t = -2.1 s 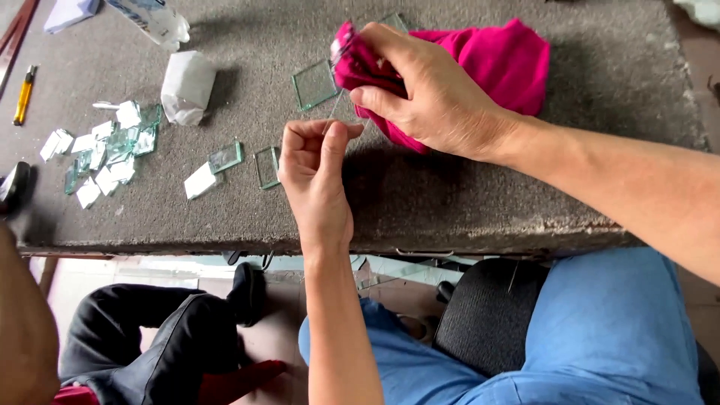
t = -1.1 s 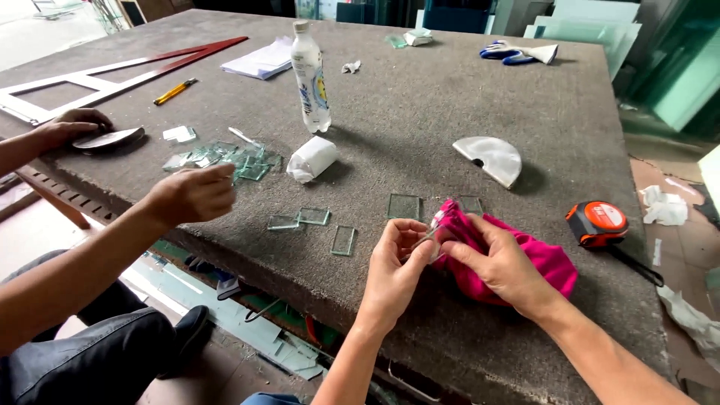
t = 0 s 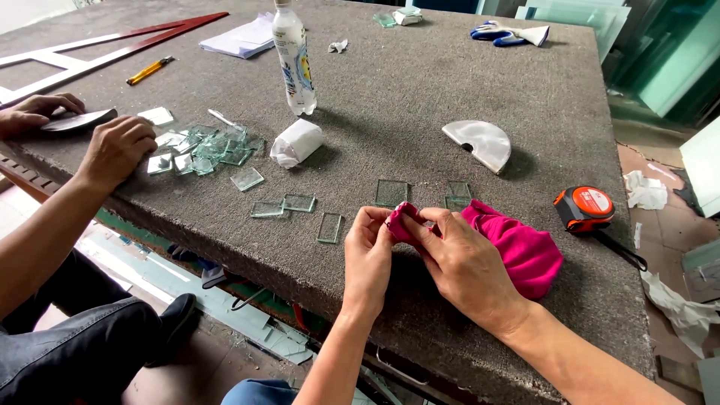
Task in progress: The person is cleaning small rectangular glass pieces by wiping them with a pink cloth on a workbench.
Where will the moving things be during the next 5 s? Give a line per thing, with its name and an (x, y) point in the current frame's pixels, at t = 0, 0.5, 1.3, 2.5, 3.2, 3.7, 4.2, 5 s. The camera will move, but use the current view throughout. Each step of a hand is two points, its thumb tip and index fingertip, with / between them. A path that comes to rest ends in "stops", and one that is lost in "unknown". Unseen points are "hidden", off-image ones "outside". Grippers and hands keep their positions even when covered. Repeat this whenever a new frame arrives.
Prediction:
pink cloth: (506, 245) (506, 246) (506, 243) (504, 248) (507, 244) (497, 242) (490, 238) (486, 241)
small rectangular glass piece: (395, 223) (395, 217) (406, 220) (395, 222) (413, 232) (419, 230) (358, 200) (302, 200)
left hand: (391, 216)/(395, 213) (381, 212)/(381, 211) (398, 216)/(400, 215) (382, 214)/(382, 210) (415, 227)/(413, 219) (410, 220)/(408, 219) (359, 194)/(357, 187) (250, 180)/(243, 171)
right hand: (419, 248)/(401, 219) (438, 248)/(411, 220) (449, 212)/(429, 204) (425, 247)/(417, 237) (425, 243)/(419, 228) (426, 248)/(417, 234) (440, 227)/(429, 220) (431, 237)/(417, 236)

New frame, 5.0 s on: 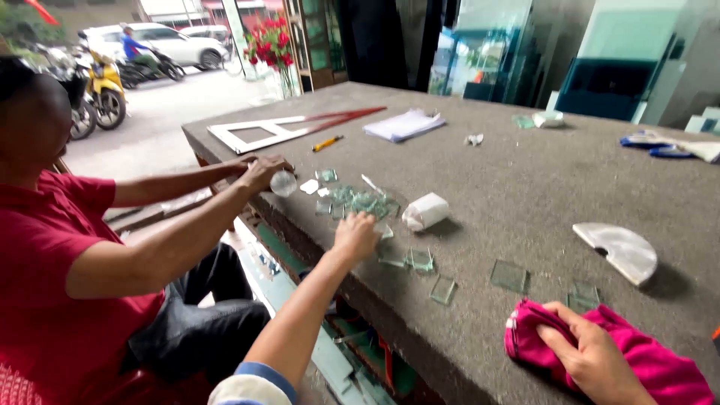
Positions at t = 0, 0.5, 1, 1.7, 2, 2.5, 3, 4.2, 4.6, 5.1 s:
pink cloth: (608, 351) (584, 338) (565, 327) (575, 328) (590, 334) (594, 337) (625, 353) (597, 339) (606, 342) (592, 345)
small rectangular glass piece: (382, 231) (382, 231) (378, 232) (488, 268) (547, 306) (523, 286) (510, 296) (531, 296) (532, 302) (537, 323)
left hand: (376, 232)/(372, 224) (377, 230)/(370, 223) (379, 235)/(370, 225) (470, 273)/(465, 271) (537, 313)/(532, 305) (520, 293)/(511, 289) (522, 298)/(517, 292) (526, 303)/(523, 296) (531, 311)/(527, 305) (530, 314)/(523, 309)

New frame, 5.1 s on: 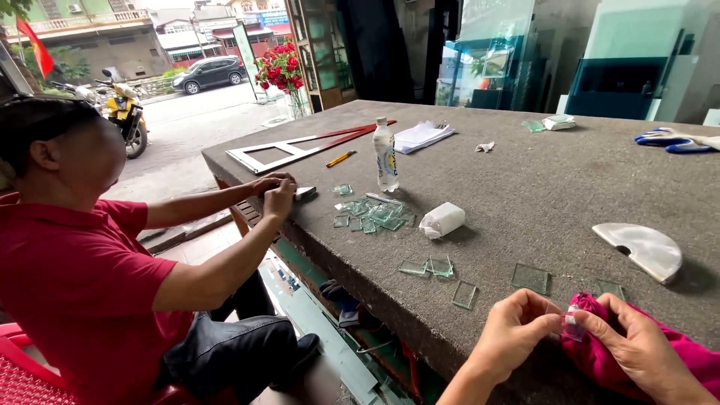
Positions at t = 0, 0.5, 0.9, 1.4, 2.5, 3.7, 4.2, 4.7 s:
pink cloth: (630, 349) (643, 344) (654, 352) (611, 325) (626, 336) (674, 362) (621, 337) (606, 340)
small rectangular glass piece: (570, 325) (568, 321) (572, 316) (567, 316) (563, 319) (561, 319) (581, 315) (573, 329)
left hand: (562, 319)/(554, 314) (559, 318)/(555, 315) (567, 325)/(562, 319) (569, 320)/(558, 314) (561, 314)/(554, 314) (547, 299)/(559, 292) (576, 337)/(570, 333) (557, 312)/(561, 311)
right hand: (578, 316)/(583, 327) (576, 310)/(558, 295) (574, 306)/(581, 322) (582, 301)/(578, 313) (569, 313)/(567, 325) (568, 332)/(565, 333) (605, 318)/(604, 309) (594, 335)/(595, 326)

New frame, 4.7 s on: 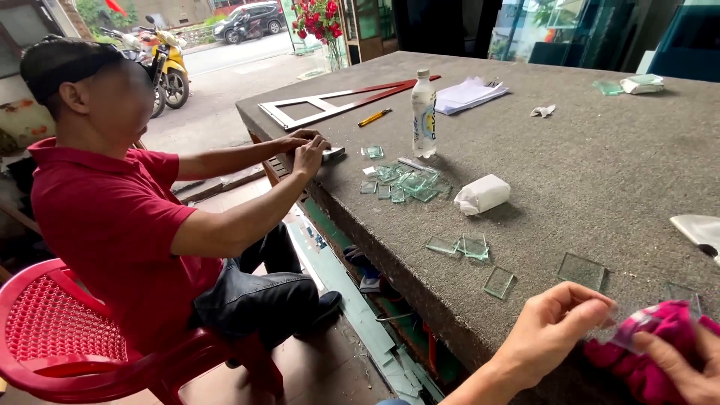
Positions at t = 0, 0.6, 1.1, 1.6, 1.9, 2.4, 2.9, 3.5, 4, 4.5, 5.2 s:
pink cloth: (658, 343) (659, 345) (667, 344) outside (709, 352) (711, 355) outside outside (687, 344) outside outside
small rectangular glass piece: (622, 331) (621, 328) (617, 332) (595, 314) (603, 311) (605, 313) (600, 316) (599, 317) (591, 299) (568, 294) (576, 287)
left hand: (605, 308)/(610, 307) (617, 322)/(607, 318) (619, 325)/(608, 320) (610, 317)/(601, 308) (603, 307)/(594, 302) (605, 310)/(594, 304) (604, 305)/(607, 303) (609, 307)/(609, 302) (586, 289)/(586, 287) (561, 274)/(574, 276) (567, 272)/(563, 277)
right hand: (644, 336)/(646, 325) (650, 329)/(642, 315) (629, 331)/(631, 324) (616, 310)/(608, 311) (638, 285)/(633, 303) (636, 290)/(631, 308) (614, 303)/(627, 318) (601, 306)/(621, 325) (682, 295)/(689, 317) (595, 320)/(581, 287) (630, 320)/(604, 299)

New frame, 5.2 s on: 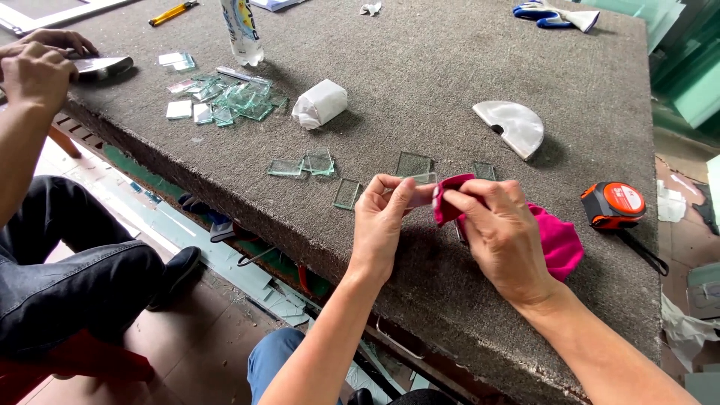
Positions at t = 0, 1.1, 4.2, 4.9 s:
pink cloth: (529, 234) (529, 229) (499, 220) (514, 226)
small rectangular glass piece: (422, 191) (423, 198) (295, 148) (295, 148)
left hand: (414, 179)/(411, 184) (411, 177)/(407, 187) (408, 198)/(401, 163) (404, 170)/(402, 140)
right hand: (462, 209)/(443, 197) (464, 224)/(441, 209) unknown

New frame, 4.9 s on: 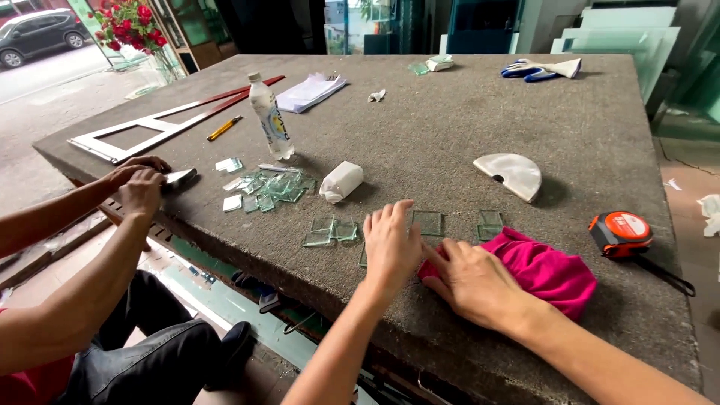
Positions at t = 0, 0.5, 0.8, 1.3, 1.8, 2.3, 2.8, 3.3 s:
small rectangular glass piece: (491, 218) (491, 218) (491, 218) (490, 220) (506, 197) (444, 240) (422, 238) (428, 241)
left hand: (417, 230)/(411, 204) (476, 218)/(481, 205) (471, 220)/(502, 214) (479, 217)/(494, 218) (486, 200)/(489, 204) (437, 232)/(444, 230) (423, 229)/(430, 223) (433, 236)/(438, 230)
right hand: (423, 280)/(421, 248) (429, 274)/(426, 257) (438, 272)/(425, 257) (431, 273)/(422, 252) (434, 267)/(429, 255) (479, 220)/(478, 209) (452, 249)/(446, 245) (451, 252)/(444, 246)

